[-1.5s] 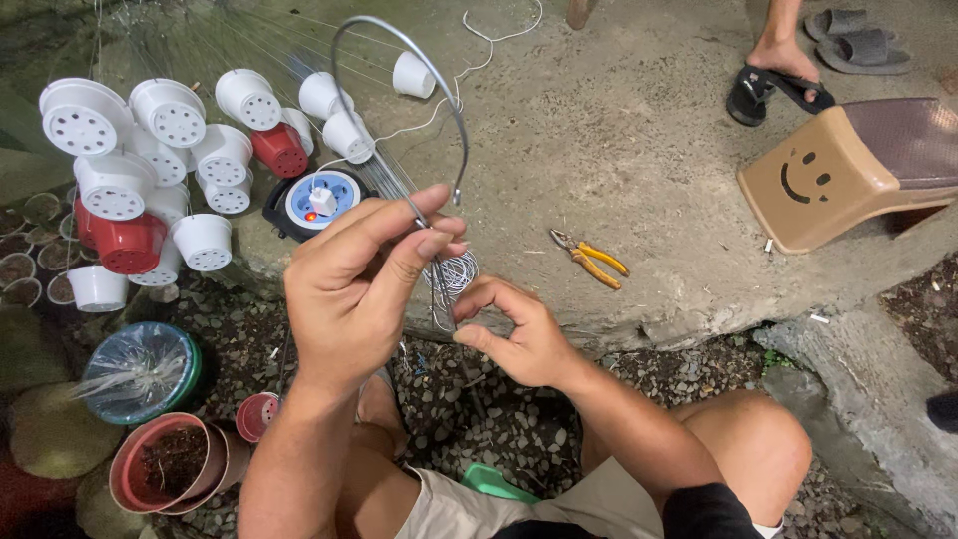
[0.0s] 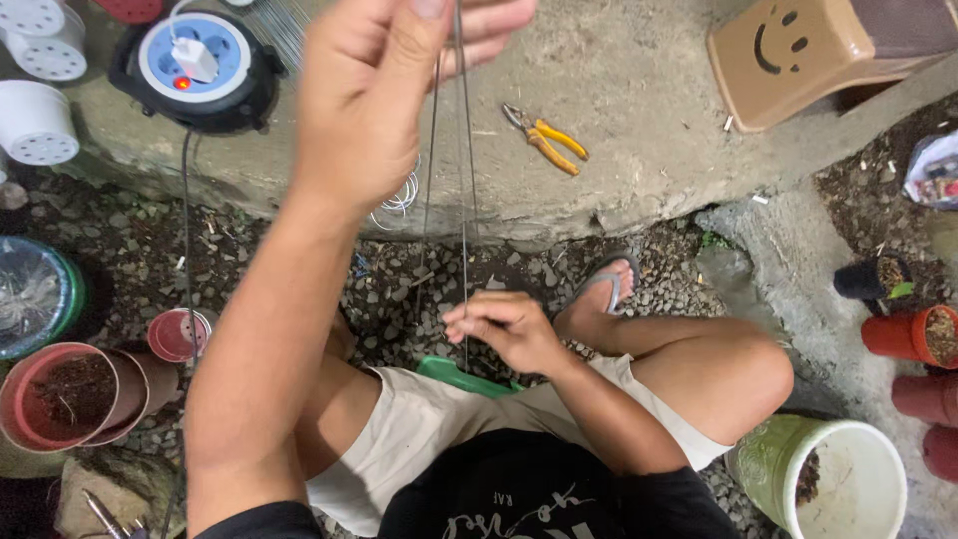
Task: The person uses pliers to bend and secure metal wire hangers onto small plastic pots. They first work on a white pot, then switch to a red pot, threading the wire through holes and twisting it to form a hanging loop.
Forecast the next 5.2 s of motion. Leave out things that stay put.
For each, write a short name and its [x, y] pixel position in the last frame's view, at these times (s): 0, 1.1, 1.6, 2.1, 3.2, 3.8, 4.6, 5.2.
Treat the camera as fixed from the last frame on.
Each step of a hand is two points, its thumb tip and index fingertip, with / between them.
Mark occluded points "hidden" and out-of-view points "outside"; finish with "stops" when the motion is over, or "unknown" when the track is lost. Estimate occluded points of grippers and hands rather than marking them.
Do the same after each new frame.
three-strand metal wire hanger: [464, 105] [479, 171] [462, 215] [479, 242] [495, 261] [492, 262] stops
yellow-handled pliers: [542, 136] [542, 136] hidden hidden [568, 378] [564, 373] [562, 386] [554, 354]
left hand: [422, 7]/outside [441, 240]/[432, 223] [475, 280]/[471, 267] [485, 309]/[489, 296] [505, 330]/[514, 325] [504, 329]/[512, 325] [498, 329]/[508, 331] [496, 340]/[507, 336]
right hand: [462, 324]/[450, 319] [459, 71]/[450, 77] unknown

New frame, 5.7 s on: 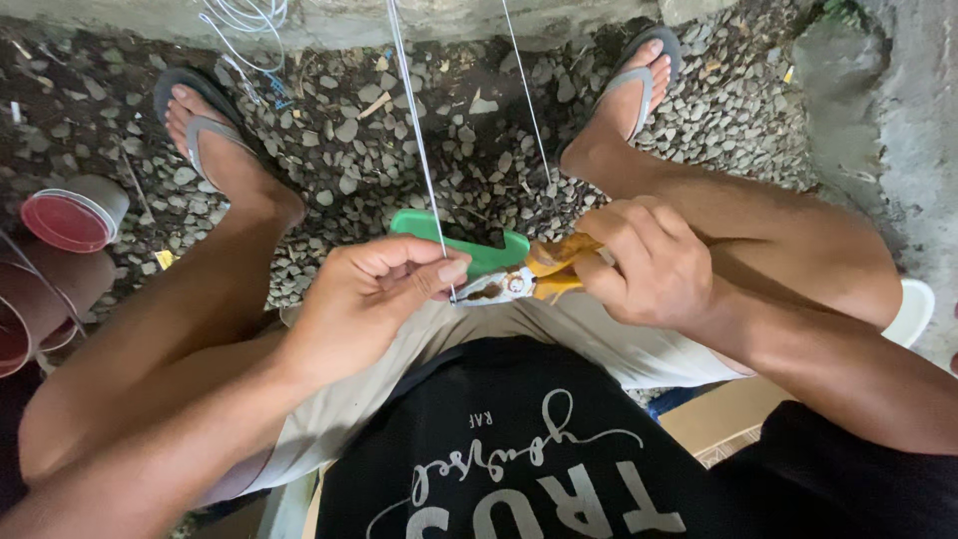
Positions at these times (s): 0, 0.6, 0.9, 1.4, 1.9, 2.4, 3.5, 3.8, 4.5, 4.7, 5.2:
three-strand metal wire hanger: [416, 127] [418, 123] [416, 100] outside outside outside [394, 11] [394, 73] [408, 127] [410, 123] [414, 121]
yellow-handled pliers: [542, 275] [544, 264] [565, 173] outside outside outside outside outside [532, 285] stops
left hand: [448, 276]/[466, 264] [452, 277]/[470, 261] [435, 274]/[451, 258] [430, 268]/[435, 234] [419, 263]/[423, 232] [371, 179]/[378, 150] [424, 211]/[441, 182] [415, 235]/[433, 199] [424, 273]/[447, 256] stops
right hand: [582, 264]/[592, 252] [575, 247]/[586, 236] [581, 191]/[587, 178] outside [436, 104]/[412, 136] [495, 45]/[491, 77] outside outside [552, 323]/[539, 303] [551, 319]/[540, 301] [554, 313]/[551, 302]

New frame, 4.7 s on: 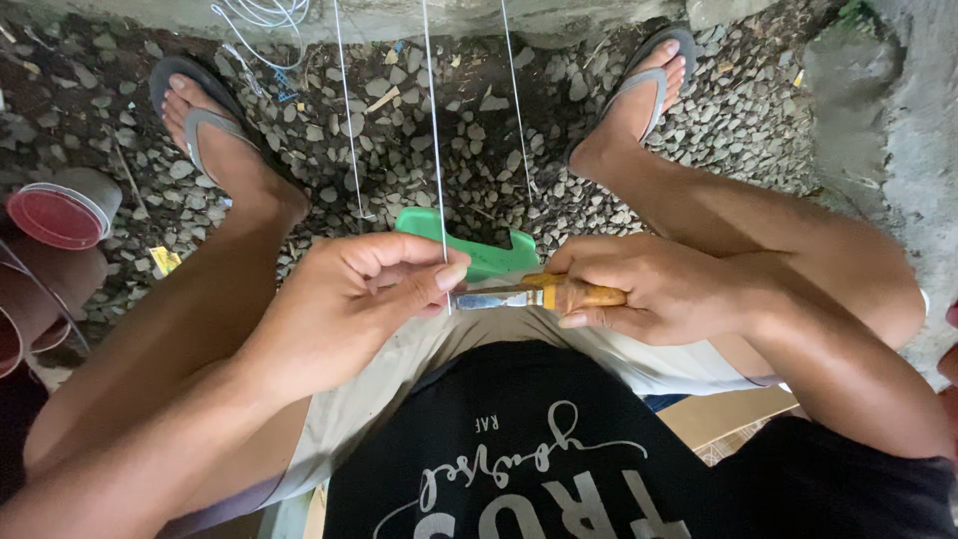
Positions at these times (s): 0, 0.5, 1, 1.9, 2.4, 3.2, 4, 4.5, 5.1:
three-strand metal wire hanger: [436, 127] [439, 125] [438, 126] [457, 128] [450, 127] [441, 123] [439, 35] [429, 35] [430, 82]
yellow-handled pliers: [554, 295] [551, 295] [550, 293] [547, 304] [568, 306] [572, 185] outside outside outside
left hand: [448, 281]/[468, 261] [452, 283]/[470, 262] [450, 281]/[468, 264] [468, 299]/[477, 303] [474, 317]/[489, 300] [457, 326]/[466, 283] [459, 309]/[466, 270] [452, 297]/[460, 266] [445, 292]/[449, 268]
right hand: [572, 329]/[560, 310] [574, 322]/[571, 312] [575, 319]/[570, 305] [568, 309]/[564, 264] [566, 264]/[587, 257] [554, 218]/[570, 180] [475, 105]/[467, 97] [553, 36]/[577, 25] [634, 7]/outside

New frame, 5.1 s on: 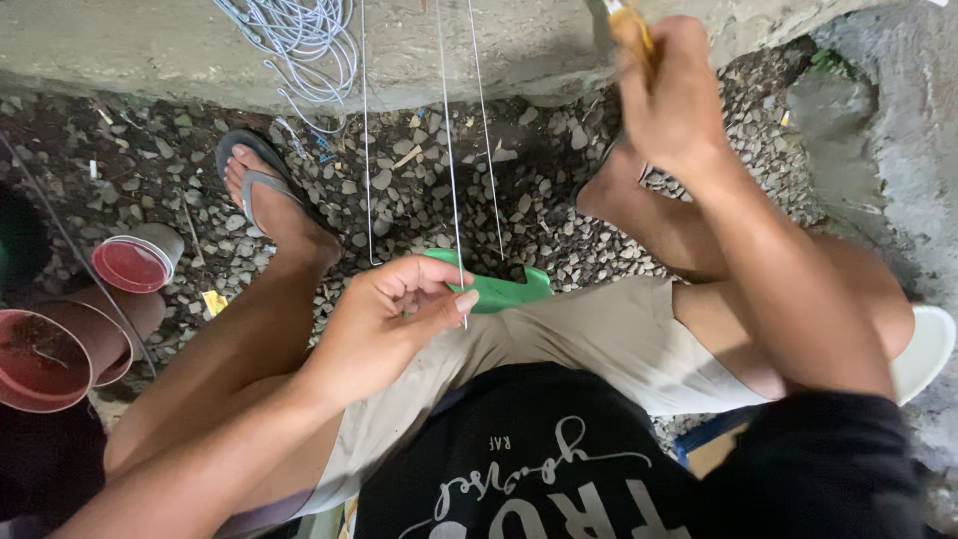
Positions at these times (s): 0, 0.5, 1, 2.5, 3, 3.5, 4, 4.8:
three-strand metal wire hanger: [449, 135] [452, 154] [452, 153] [456, 155] [448, 143] [452, 90] [441, 61] [534, 37]
yellow-handled pliers: [632, 33] [553, 322] [549, 322] [556, 323] [559, 307] [610, 42] outside outside
left hand: [464, 307]/[468, 288] [468, 318]/[472, 299] [467, 317]/[474, 303] [469, 314]/[480, 308] [469, 303]/[478, 293] [475, 302]/[478, 282] [475, 303]/[473, 278] [399, 219]/[400, 199]
right hand: [616, 69]/[652, 33] [580, 344]/[562, 321] [573, 332]/[562, 312] [584, 311]/[571, 286] [583, 295]/[570, 251] [614, 83]/[632, 0] [437, 177]/[440, 160] [519, 91]/[511, 109]

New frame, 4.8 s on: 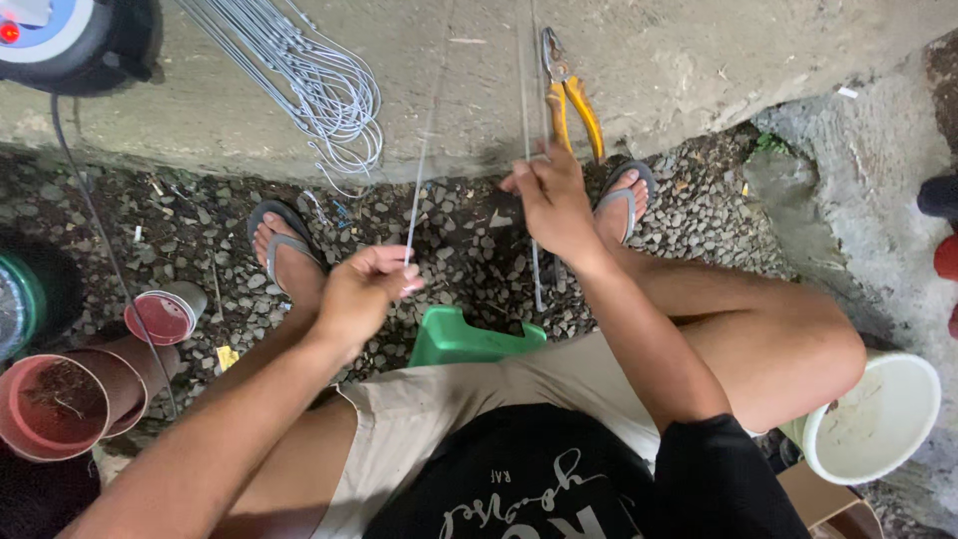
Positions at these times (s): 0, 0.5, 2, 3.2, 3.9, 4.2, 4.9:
three-strand metal wire hanger: [524, 127] [483, 163] [480, 214] [485, 213] stops
yellow-handled pliers: [567, 96] [567, 96] [571, 348] [560, 346] [558, 346] [558, 346] [565, 349]
left hand: [411, 273]/[413, 257] [427, 272]/[425, 258] [483, 331]/[495, 320] [485, 331]/[497, 321] [483, 330]/[496, 322] [485, 321]/[494, 323] [491, 341]/[502, 328]
right hand: [514, 167]/[507, 182] [464, 194]/[469, 210] [592, 386]/[578, 368] [578, 384]/[575, 367] [574, 384]/[573, 365] [569, 381]/[555, 341] [590, 337]/[583, 313]

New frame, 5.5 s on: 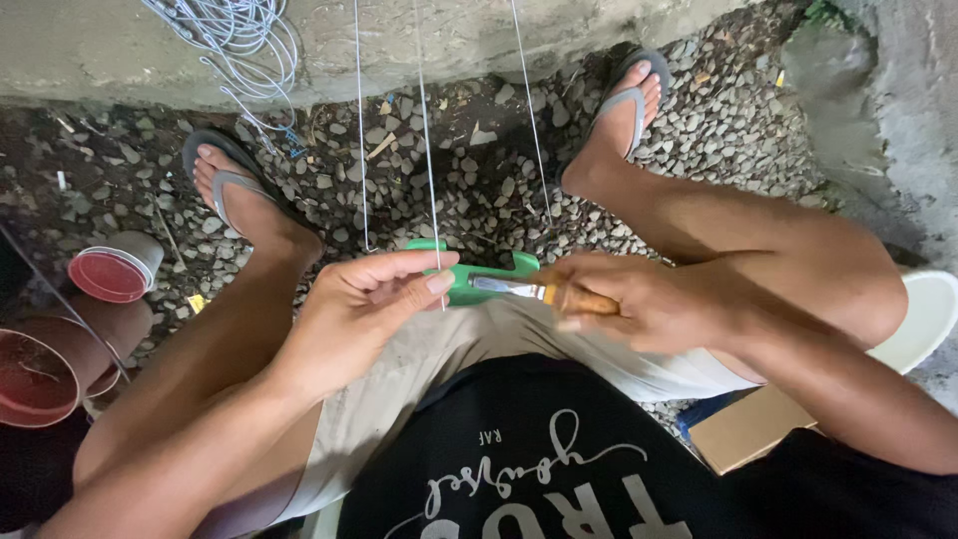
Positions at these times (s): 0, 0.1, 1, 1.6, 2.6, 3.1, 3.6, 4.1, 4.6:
three-strand metal wire hanger: [427, 135] [424, 140] [429, 135] [430, 134] [443, 129] [435, 41] outside outside outside
yellow-handled pliers: [554, 293] [550, 319] [537, 336] [532, 330] [533, 323] [597, 125] outside stops
left hand: [437, 289]/[452, 260] [433, 293]/[449, 264] [438, 307]/[456, 303] [436, 308]/[456, 302] [447, 305]/[459, 304] [446, 276]/[459, 250] [442, 216]/[453, 196] [347, 165]/[328, 114] outside
right hand: [559, 328]/[548, 305] [569, 355]/[555, 344] [566, 348]/[566, 371] [552, 349]/[569, 368] [543, 351]/[556, 352] [584, 160]/[593, 162] [474, 57]/[481, 49] [461, 73]/[441, 81] outside/[466, 5]

